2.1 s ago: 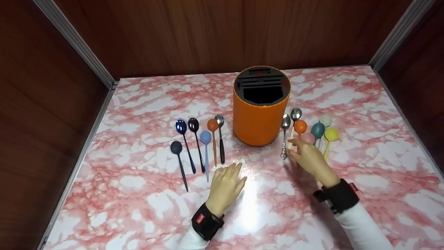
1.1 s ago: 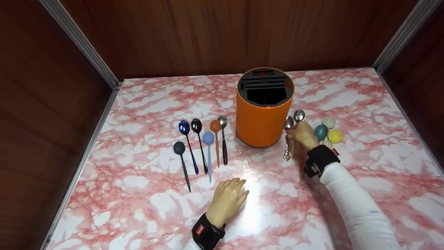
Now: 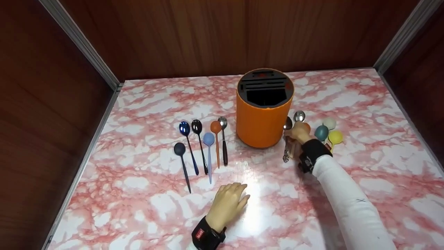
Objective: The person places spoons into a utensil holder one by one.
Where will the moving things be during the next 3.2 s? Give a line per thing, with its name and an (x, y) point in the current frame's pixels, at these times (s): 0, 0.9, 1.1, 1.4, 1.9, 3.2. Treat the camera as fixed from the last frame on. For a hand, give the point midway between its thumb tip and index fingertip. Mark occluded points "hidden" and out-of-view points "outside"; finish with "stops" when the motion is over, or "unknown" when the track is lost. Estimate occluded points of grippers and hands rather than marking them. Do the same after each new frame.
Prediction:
ornate silver spoon: (287, 138) (294, 136) (299, 130) (303, 124) (310, 111) hidden
right hand: (291, 134) (297, 127) (302, 123) (307, 117) (314, 105) unknown

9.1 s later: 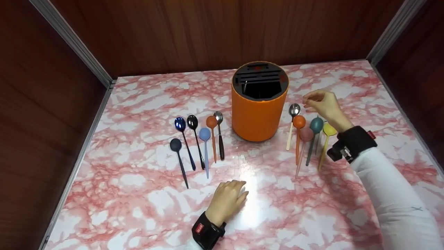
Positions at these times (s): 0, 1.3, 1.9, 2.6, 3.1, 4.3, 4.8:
bright orange plastic spoon: (298, 140) (298, 140) (298, 140) (297, 140) (297, 138) (303, 120) (307, 107)
right hand: (308, 97) (302, 123) (302, 125) (303, 126) (305, 121) (307, 103) (311, 90)

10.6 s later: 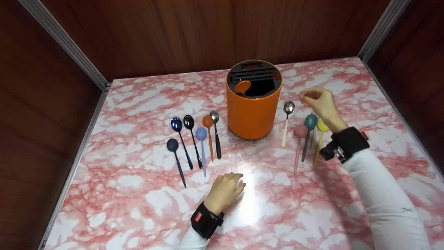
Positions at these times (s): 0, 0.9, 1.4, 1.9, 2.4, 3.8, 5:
pink plastic spoon: (298, 151) (298, 151) (298, 150) (298, 151) (298, 151) (304, 125) (301, 99)
right hand: (303, 93) (303, 128) (305, 136) (303, 138) (301, 139) (309, 109) (306, 84)

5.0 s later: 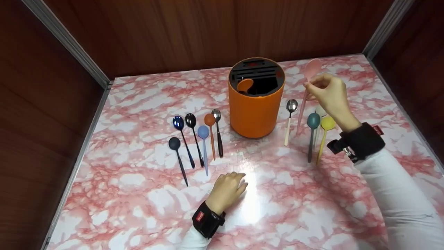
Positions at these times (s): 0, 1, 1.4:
pink plastic spoon: (305, 98) (294, 72) hidden
right hand: (309, 82) (298, 58) unknown

